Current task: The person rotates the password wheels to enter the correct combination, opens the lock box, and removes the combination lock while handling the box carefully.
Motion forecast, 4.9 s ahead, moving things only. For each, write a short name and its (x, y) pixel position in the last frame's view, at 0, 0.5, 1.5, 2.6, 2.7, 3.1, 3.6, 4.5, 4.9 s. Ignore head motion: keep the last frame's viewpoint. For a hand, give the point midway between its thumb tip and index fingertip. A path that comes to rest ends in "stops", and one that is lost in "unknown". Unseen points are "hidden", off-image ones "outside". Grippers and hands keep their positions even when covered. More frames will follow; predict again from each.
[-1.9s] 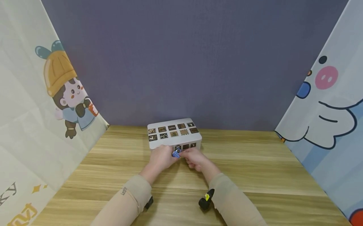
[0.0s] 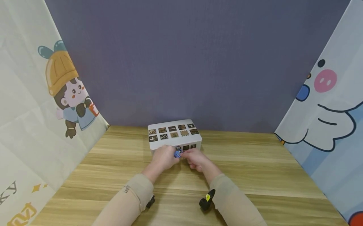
small blue combination padlock: (177, 154) (178, 154) (181, 155) (185, 152) (185, 151) (187, 149) (189, 149) (191, 152) (192, 156)
left hand: (177, 160) (178, 160) (180, 155) (183, 153) (183, 152) (186, 149) (188, 148) (189, 154) (190, 157)
right hand: (181, 157) (183, 157) (185, 158) (189, 153) (189, 153) (191, 150) (193, 149) (195, 153) (196, 156)

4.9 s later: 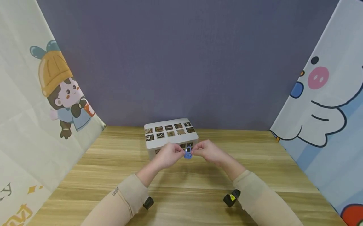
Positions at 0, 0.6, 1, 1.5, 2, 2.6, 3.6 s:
small blue combination padlock: (188, 154) (189, 158) (188, 162) (188, 166) (187, 170) (186, 174) (187, 180)
left hand: (186, 156) (187, 160) (185, 165) (183, 168) (181, 170) (182, 174) (183, 181)
right hand: (193, 155) (194, 159) (192, 163) (192, 166) (192, 169) (192, 175) (194, 181)

